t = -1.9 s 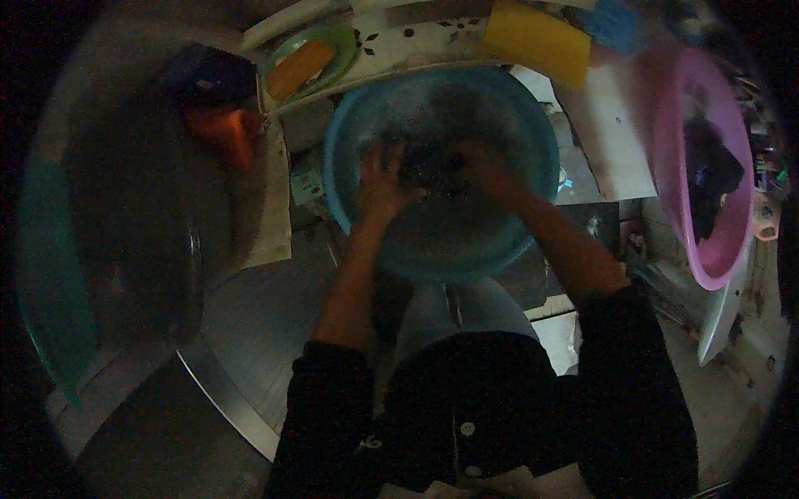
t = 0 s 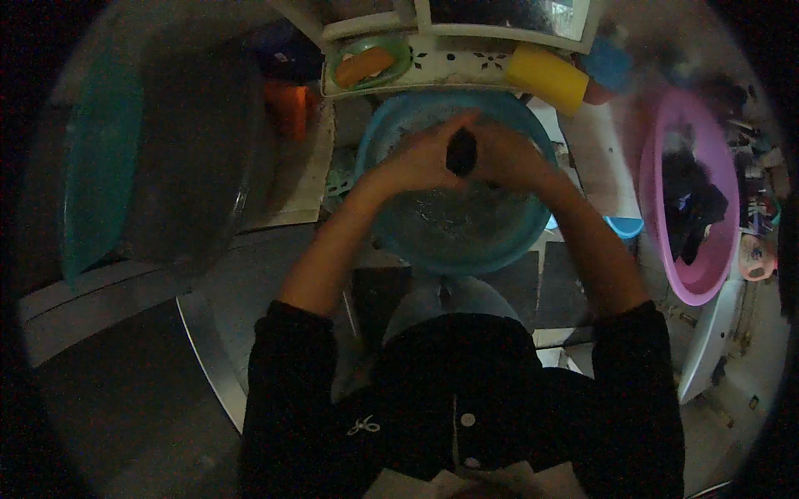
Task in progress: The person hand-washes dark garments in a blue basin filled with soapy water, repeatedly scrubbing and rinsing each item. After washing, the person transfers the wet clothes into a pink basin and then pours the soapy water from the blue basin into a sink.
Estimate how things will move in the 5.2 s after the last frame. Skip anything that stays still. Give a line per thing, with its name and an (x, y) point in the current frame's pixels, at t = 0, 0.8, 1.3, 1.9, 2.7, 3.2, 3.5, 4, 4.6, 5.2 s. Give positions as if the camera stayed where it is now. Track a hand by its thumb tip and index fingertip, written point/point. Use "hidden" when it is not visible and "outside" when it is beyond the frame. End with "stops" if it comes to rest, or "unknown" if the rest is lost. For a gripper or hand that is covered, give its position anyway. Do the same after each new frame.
small dark garment: (462, 152) (467, 158) (457, 172) (444, 195) (445, 188) (451, 190) (430, 164) (420, 171) (713, 204) (705, 222)
left hand: (454, 175)/(466, 116) (467, 168)/(462, 124) (428, 104)/(464, 119) (462, 190)/(455, 170) (447, 107)/(489, 144) (492, 194)/(479, 173) (450, 175)/(447, 155) (432, 166)/(419, 154) (433, 248)/(428, 216) (356, 206)/(339, 198)
right hand: (466, 171)/(467, 130) (449, 205)/(445, 180) (474, 177)/(433, 171) (439, 224)/(428, 213) (444, 211)/(425, 196) (444, 237)/(432, 229) (408, 190)/(413, 172) (410, 170)/(408, 155) (693, 209)/(723, 211) (551, 225)/(572, 207)

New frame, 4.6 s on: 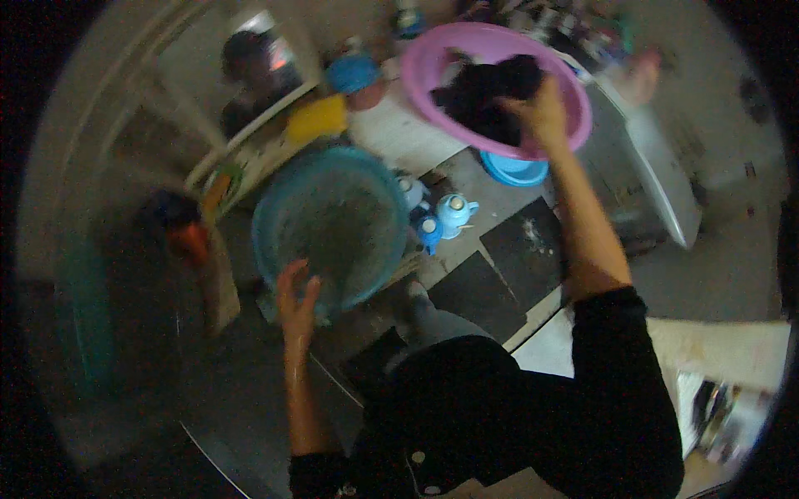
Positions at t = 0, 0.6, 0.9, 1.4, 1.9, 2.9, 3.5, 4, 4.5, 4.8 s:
small dark garment: (519, 79) (539, 100) (539, 100) (539, 100) (539, 100) hidden hidden hidden hidden hidden
large blue plastic basin: (331, 231) (331, 231) (338, 227) (354, 248) (496, 277) (662, 207) (670, 203) (671, 199) (672, 196) (677, 193)
left hand: (314, 279)/(301, 260) (279, 293)/(270, 295) (287, 270)/(286, 265) (296, 309)/(289, 296) (417, 340)/(384, 318) (641, 166)/(620, 142) (666, 154)/(642, 132) (675, 144)/(653, 122) (688, 139)/(665, 116) (699, 133)/(675, 111)
right hand: (498, 99)/(530, 73) (411, 211)/(422, 187) (408, 240)/(408, 219) (428, 266)/(426, 249) (553, 295)/(551, 280) (677, 267)/(670, 263) (683, 256)/(669, 251) (680, 252)/(665, 250) (675, 254)/(657, 250) (678, 252)/(658, 246)

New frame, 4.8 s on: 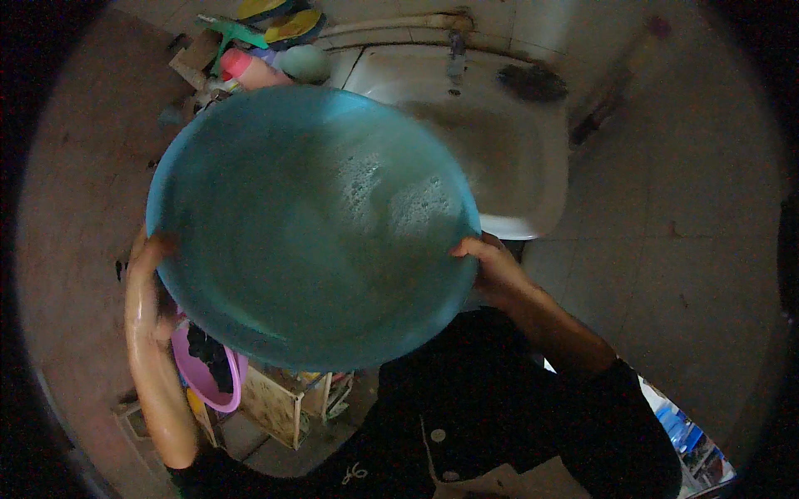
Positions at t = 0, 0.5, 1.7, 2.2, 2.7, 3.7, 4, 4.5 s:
large blue plastic basin: (313, 228) (301, 214) (351, 149) (352, 168) (343, 168) (339, 199) (339, 235) (292, 201)
metal faucet handle: (457, 44) (457, 44) hidden hidden (437, 54) (422, 66) stops
left hand: (167, 241)/(173, 214) (199, 185)/(209, 165) (240, 114)/(253, 94) (257, 188)/(258, 148) (253, 189)/(251, 149) (233, 205)/(230, 180) (260, 262)/(264, 243) (201, 251)/(185, 217)
right hand: (456, 246)/(444, 236) (437, 246)/(422, 238) (469, 204)/(457, 206) (441, 71)/(441, 56) (459, 52)/(458, 45) (489, 189)/(485, 183) (478, 203)/(492, 141) (473, 186)/(481, 169)

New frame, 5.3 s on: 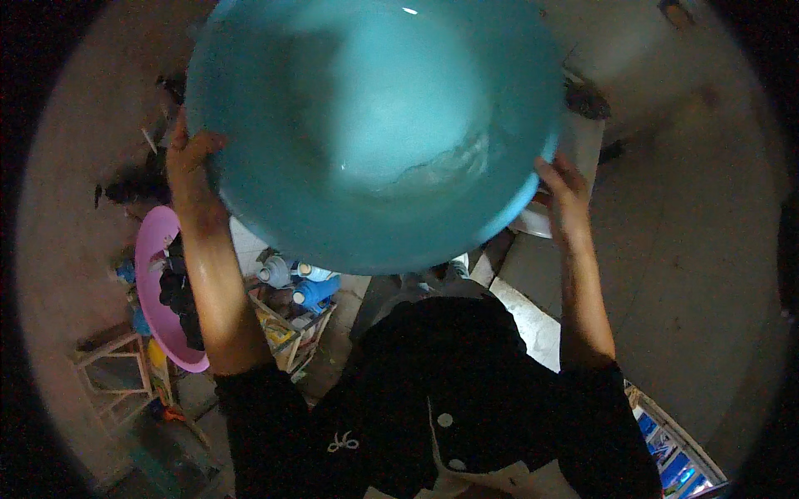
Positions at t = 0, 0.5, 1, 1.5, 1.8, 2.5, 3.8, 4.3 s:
large blue plastic basin: (375, 119) (417, 89) (526, 86) (369, 279) (331, 423) (224, 407) (205, 387) (205, 387)
left hand: (219, 140)/(209, 101) outside outside (262, 281)/(203, 204) (315, 407)/(294, 385) (392, 496)/(392, 485) (178, 268)/(179, 253) (237, 312)/(241, 299)
right hand: (541, 161)/(536, 151) (461, 159)/(452, 156) (467, 167)/(449, 166) (528, 209)/(515, 191) (497, 274)/(491, 248) (248, 350)/(251, 342) (173, 183)/(162, 178) (289, 336)/(240, 256)

